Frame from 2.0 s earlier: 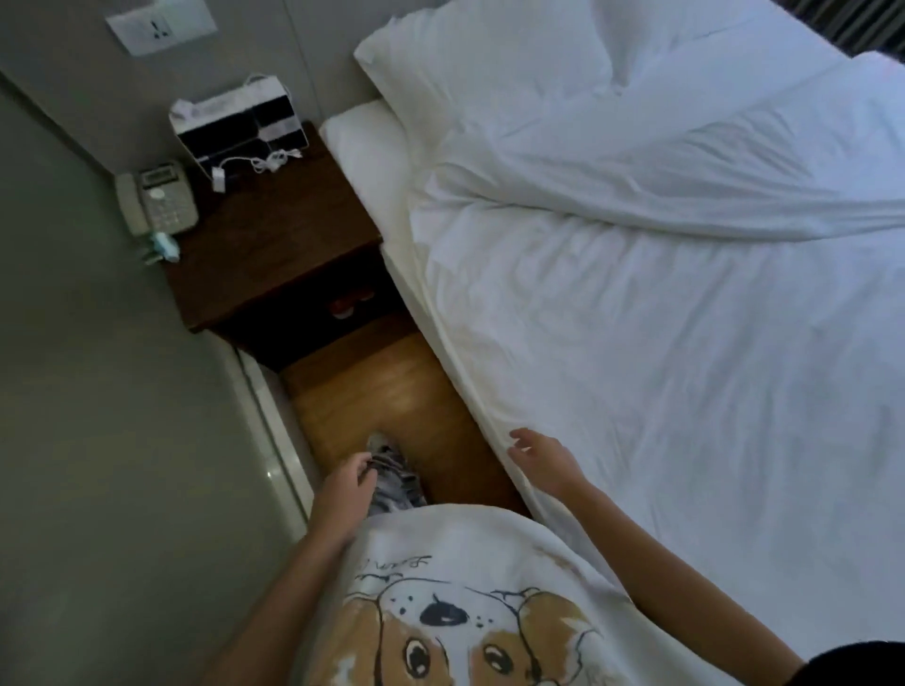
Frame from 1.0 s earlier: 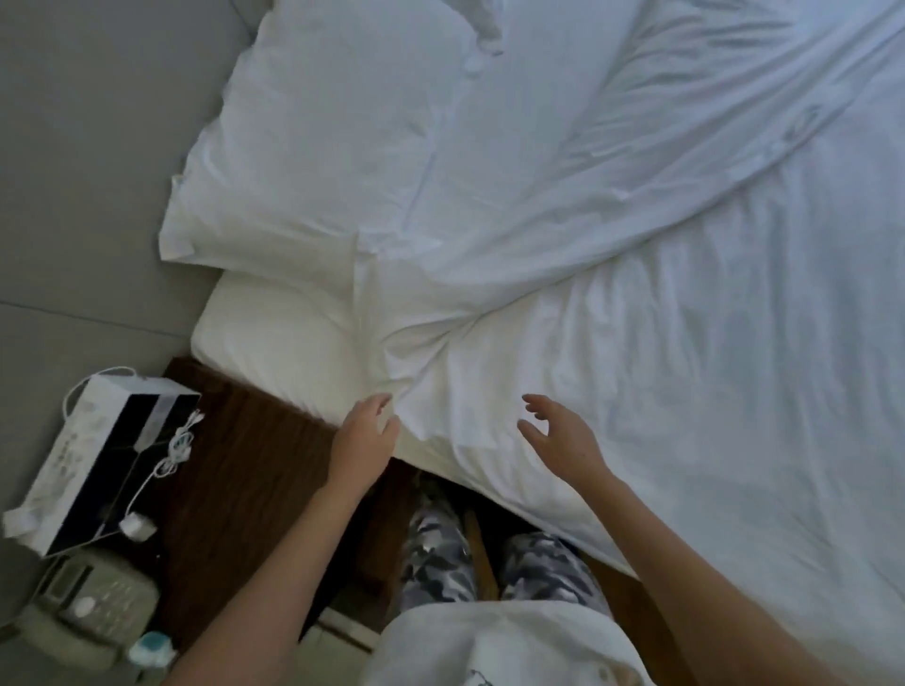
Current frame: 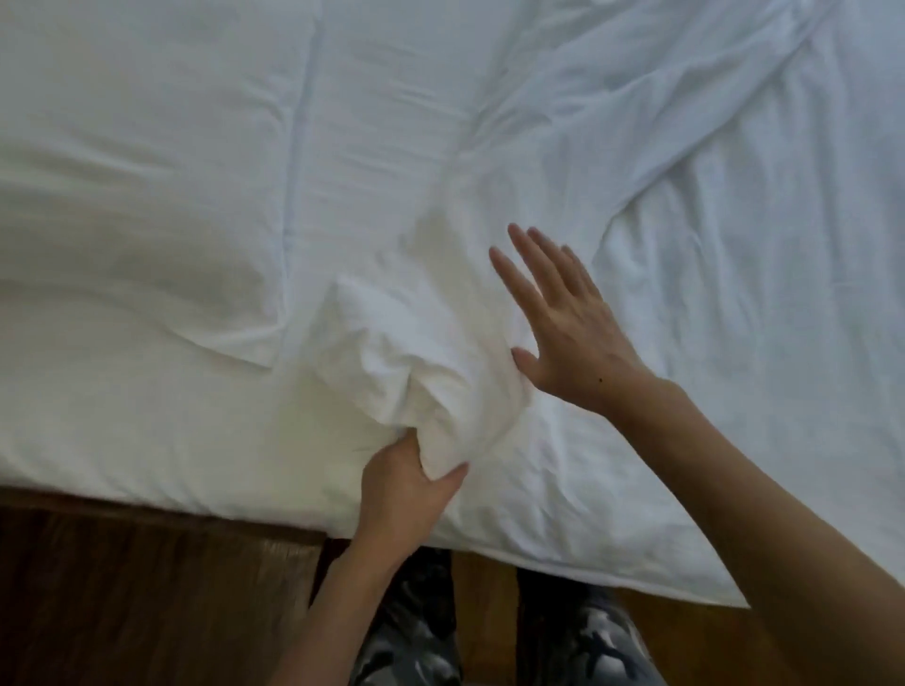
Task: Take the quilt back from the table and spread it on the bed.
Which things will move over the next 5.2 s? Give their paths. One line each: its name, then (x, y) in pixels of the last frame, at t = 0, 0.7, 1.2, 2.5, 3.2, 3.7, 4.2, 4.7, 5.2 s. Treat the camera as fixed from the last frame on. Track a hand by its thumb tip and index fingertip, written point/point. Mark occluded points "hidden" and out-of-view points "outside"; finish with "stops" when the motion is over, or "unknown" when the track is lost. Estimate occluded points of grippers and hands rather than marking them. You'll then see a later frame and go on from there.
white quilt: (651, 283) (847, 390) (863, 419) (860, 431) (772, 418) (737, 445) (682, 462) (704, 470) (738, 434)
left hand: (474, 453)/(450, 442) (798, 652)/(787, 624) (764, 624)/(759, 599) (761, 458)/(749, 425) (719, 523)/(707, 477) (546, 536)/(513, 501) (498, 570)/(499, 583) (445, 619)/(457, 648) (591, 484)/(579, 446)
right hand: (515, 348)/(493, 247) (796, 576)/(810, 581) (899, 535)/(853, 514) (869, 499)/(869, 467) (895, 554)/outside (681, 510)/(699, 467) (559, 564)/(561, 528) (562, 571)/(558, 533) (618, 477)/(621, 435)

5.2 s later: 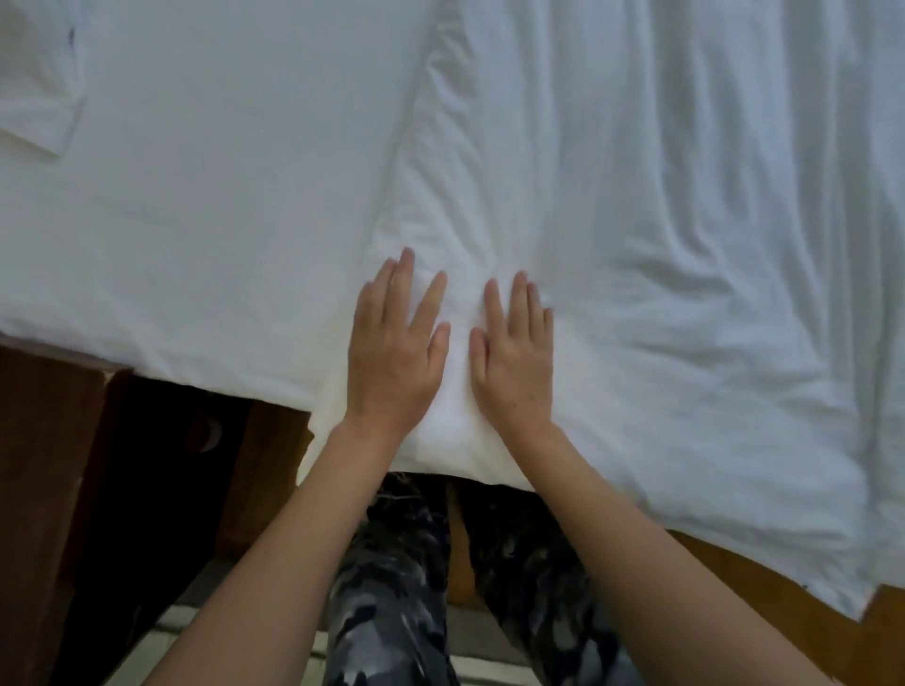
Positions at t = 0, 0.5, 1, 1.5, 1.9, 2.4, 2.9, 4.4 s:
white quilt: (622, 269) (728, 209) (796, 75) (780, 10) outside outside outside (776, 96)
left hand: (435, 321)/(427, 275) (474, 264)/(439, 224) (673, 35)/outside outside outside outside outside (782, 175)/(784, 144)
right hand: (481, 327)/(496, 281) (552, 306)/(559, 254) (747, 117)/(752, 81) outside outside outside outside (899, 80)/outside

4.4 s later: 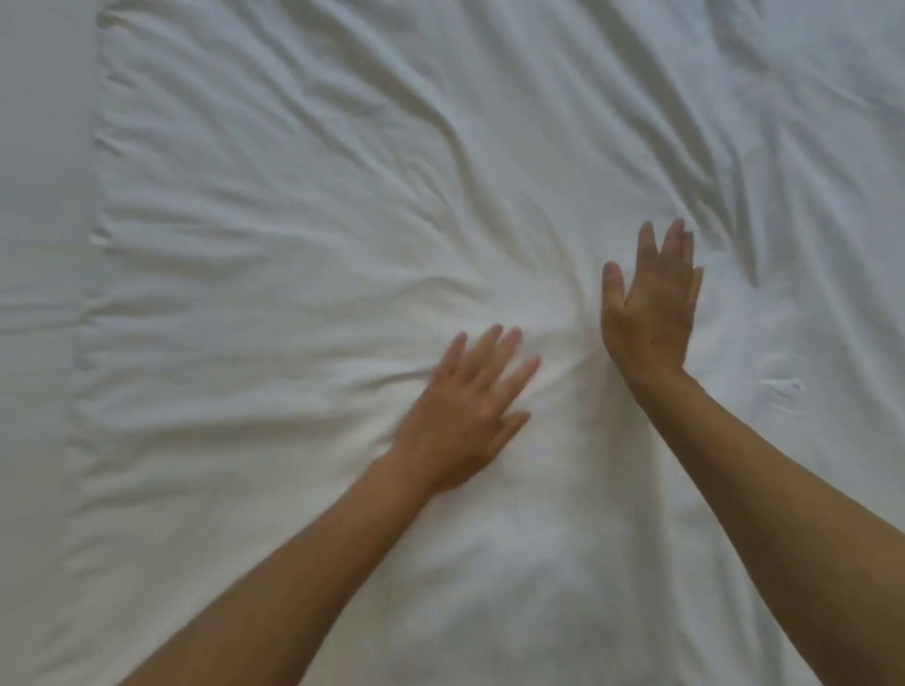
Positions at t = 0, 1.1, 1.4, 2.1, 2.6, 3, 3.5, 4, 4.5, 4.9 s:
white quilt: (495, 311) (476, 415) (482, 396) (479, 440) (464, 429) (495, 421) (559, 387) (620, 388) (592, 190) (592, 190)
left hand: (521, 408)/(523, 358) (202, 561)/(153, 528) (225, 534)/(155, 498) outside/(156, 669) (330, 657)/(293, 600) outside (621, 550)/(601, 488) (802, 677)/(770, 597) outside outside
right hand: (614, 264)/(653, 221) (673, 547)/(710, 515) (598, 514)/(637, 479) outside/(716, 662) (505, 653)/(539, 593) outside/(478, 643) (631, 468)/(643, 414) (774, 538)/(788, 488) outside unknown

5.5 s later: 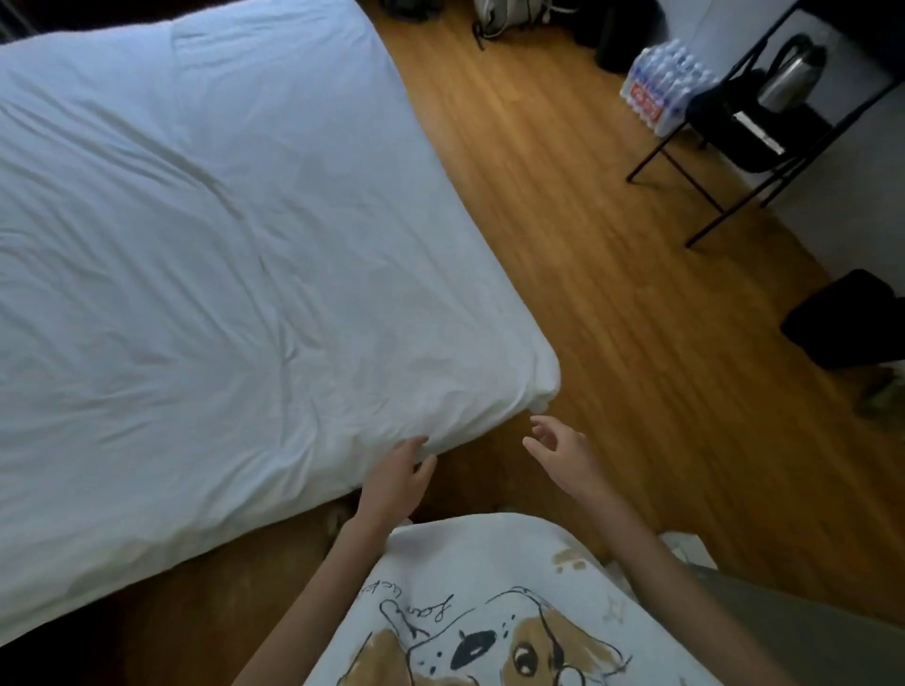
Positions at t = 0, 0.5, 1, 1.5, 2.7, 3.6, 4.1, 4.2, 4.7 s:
white quilt: (233, 262) (233, 262) (233, 262) (233, 262) (478, 357) (411, 274) (246, 226) stops
left hand: (433, 451)/(426, 433) (540, 347)/(529, 337) (569, 328)/(552, 326) (575, 400)/(556, 407) (583, 420)/(588, 421) (604, 368)/(580, 371) (555, 185)/(537, 190) (537, 162)/(522, 166) (459, 18)/(451, 23)
right hand: (525, 437)/(529, 418) (646, 342)/(645, 332) (641, 296)/(628, 290) (575, 348)/(566, 345) (596, 368)/(595, 349) (604, 303)/(588, 305) (605, 144)/(592, 146) (585, 121)/(574, 122) (513, 12)/(510, 16)

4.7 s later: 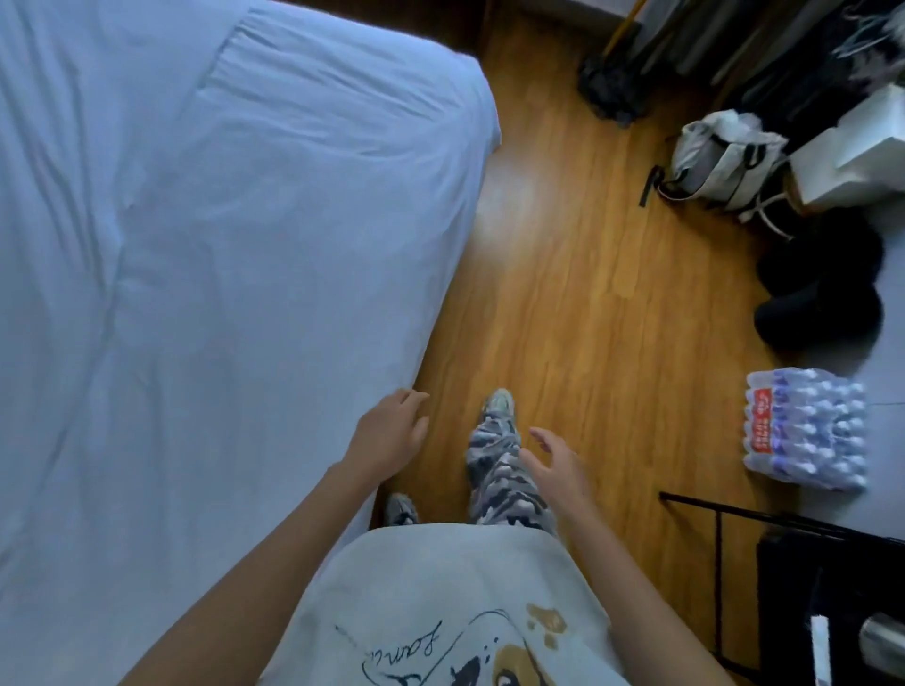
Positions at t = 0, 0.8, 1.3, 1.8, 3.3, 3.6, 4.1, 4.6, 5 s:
white quilt: (191, 276) (191, 276) (191, 276) (191, 276) (248, 162) (219, 162) (221, 121) (232, 114) (247, 153)
left hand: (426, 410)/(426, 388) (460, 82)/(448, 82) (407, 68)/(388, 78) (364, 149)/(347, 160) (304, 11)/(289, 12) (230, 39)/(215, 32) (248, 36)/(245, 28) (279, 30)/(269, 27) (222, 115)/(204, 114)
right hand: (521, 447)/(528, 427) (544, 27)/(538, 27) outside/(416, 1) (370, 99)/(347, 99) outside (249, 24)/(232, 13) outside outside/(281, 0) (259, 54)/(248, 51)

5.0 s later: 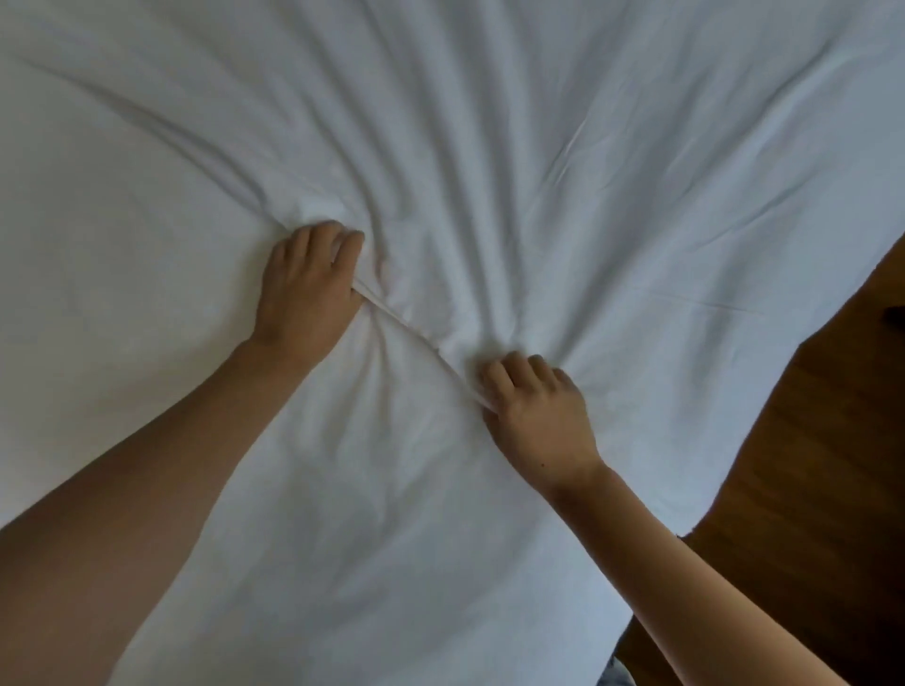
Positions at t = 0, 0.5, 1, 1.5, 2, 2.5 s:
white quilt: (410, 311) (271, 281) (241, 218) (304, 227) (451, 290) (523, 202)
left hand: (335, 282)/(341, 245) (254, 288)/(274, 255) (174, 159)/(203, 148) (235, 262)/(257, 236) (463, 373)/(488, 377) (531, 251)/(511, 265)
right hand: (508, 404)/(502, 383) (448, 362)/(440, 343) (295, 230)/(318, 248) (365, 333)/(339, 306) (620, 479)/(631, 470) (604, 299)/(599, 272)

